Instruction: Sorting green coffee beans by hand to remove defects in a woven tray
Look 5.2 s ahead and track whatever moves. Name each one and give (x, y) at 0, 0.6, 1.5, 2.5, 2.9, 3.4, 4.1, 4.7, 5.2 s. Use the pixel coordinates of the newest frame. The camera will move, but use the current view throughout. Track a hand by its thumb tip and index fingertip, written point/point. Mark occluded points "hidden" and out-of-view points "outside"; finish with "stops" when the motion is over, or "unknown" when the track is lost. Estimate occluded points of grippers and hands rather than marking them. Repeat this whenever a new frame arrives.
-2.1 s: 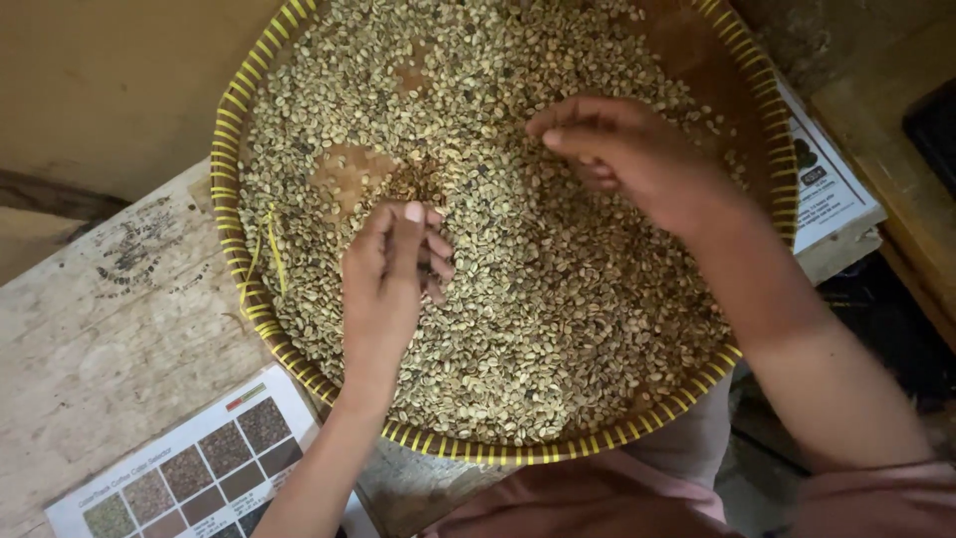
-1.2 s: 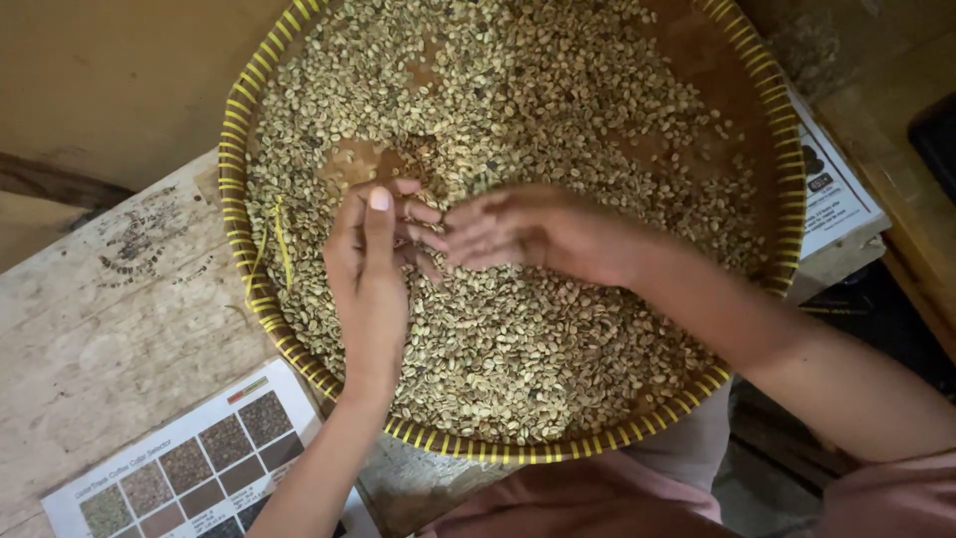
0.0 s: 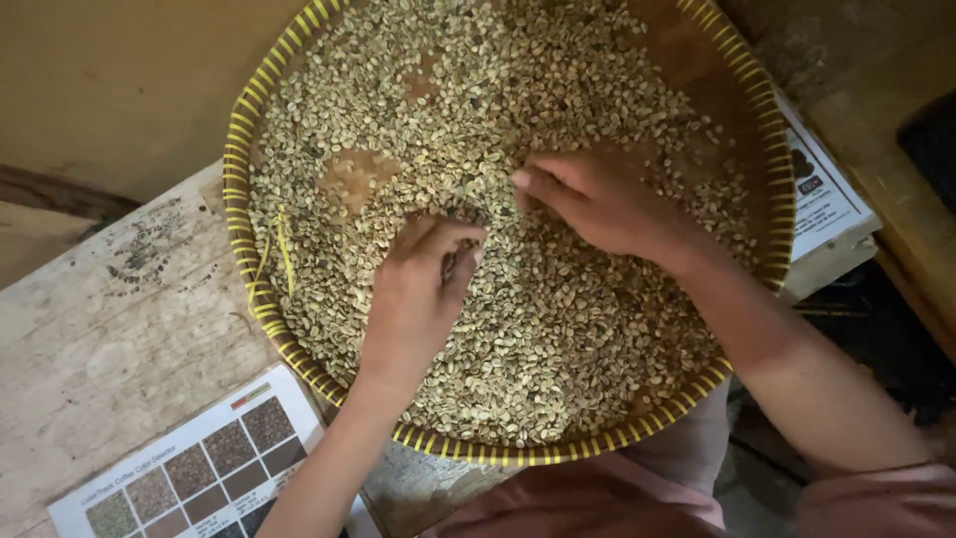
small handful of dark coffee beans: (450, 265) hidden hidden hidden hidden (473, 286) (411, 251) (415, 252) (398, 251)
left hand: (468, 259)/(485, 237) (484, 275)/(497, 254) (498, 285)/(505, 270) (490, 281)/(501, 266) (504, 295)/(516, 288) (494, 288)/(503, 281) (435, 244)/(444, 214) (440, 239)/(450, 214) (427, 234)/(438, 201)
right hand: (522, 166)/(517, 205) (522, 236)/(500, 229) (527, 210)/(536, 246) (528, 258)/(516, 246) (529, 183)/(531, 228) (528, 189)/(516, 205) (500, 226)/(489, 188) (516, 179)/(510, 155) (520, 221)/(468, 203)

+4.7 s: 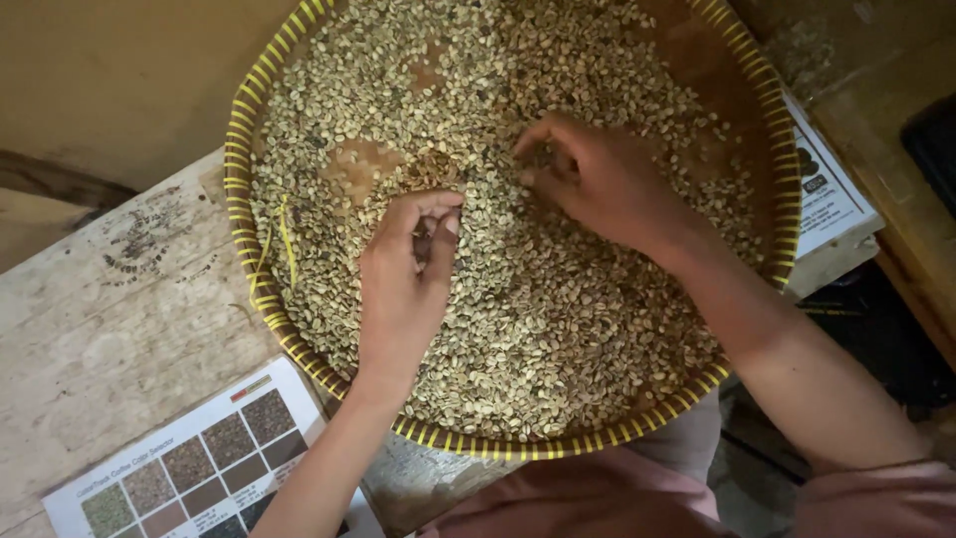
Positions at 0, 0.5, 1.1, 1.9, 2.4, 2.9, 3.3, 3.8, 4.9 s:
left hand: (448, 230)/(459, 205) (436, 225)/(447, 192) (465, 239)/(477, 216) (470, 244)/(482, 224) (478, 261)/(499, 246) (513, 289)/(518, 267) (439, 246)/(479, 219) (440, 247)/(473, 224) (442, 239)/(469, 222)
right hand: (525, 172)/(520, 147) (527, 214)/(476, 195) (520, 248)/(490, 225) (506, 242)/(479, 201) (522, 246)/(513, 217) (530, 235)/(529, 216) (534, 222)/(520, 212) (523, 235)/(511, 215) (495, 235)/(484, 233)

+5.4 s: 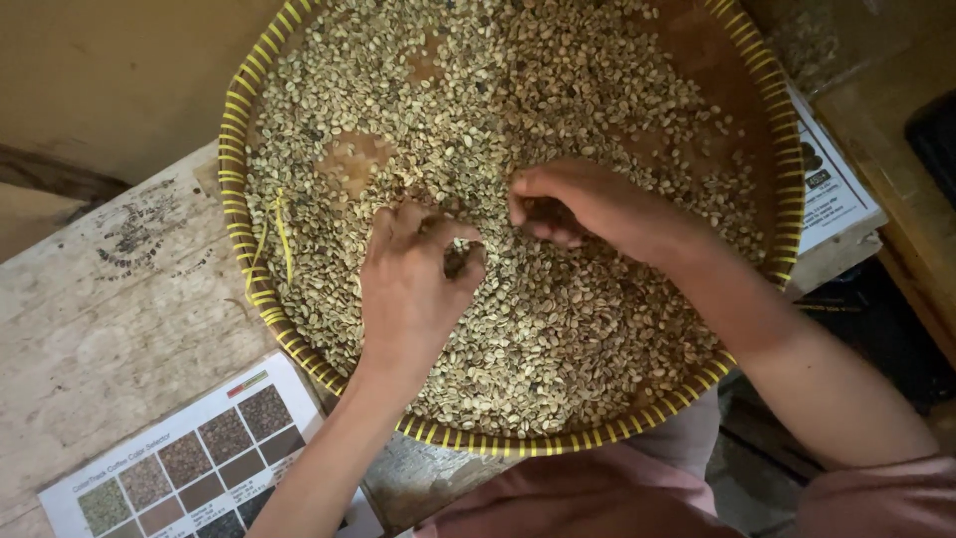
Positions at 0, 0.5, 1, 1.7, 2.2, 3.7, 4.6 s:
left hand: (470, 257)/(472, 244) (464, 254)/(469, 244) (473, 239)/(479, 228) (511, 262)/(514, 262) (472, 240)/(489, 236) (435, 223)/(451, 196) (493, 269)/(508, 245)
right hand: (518, 179)/(518, 230) (515, 206)/(495, 224) (503, 203)/(476, 216) (525, 169)/(502, 184) (522, 171)/(502, 182) (489, 228)/(478, 219) (524, 181)/(520, 215)

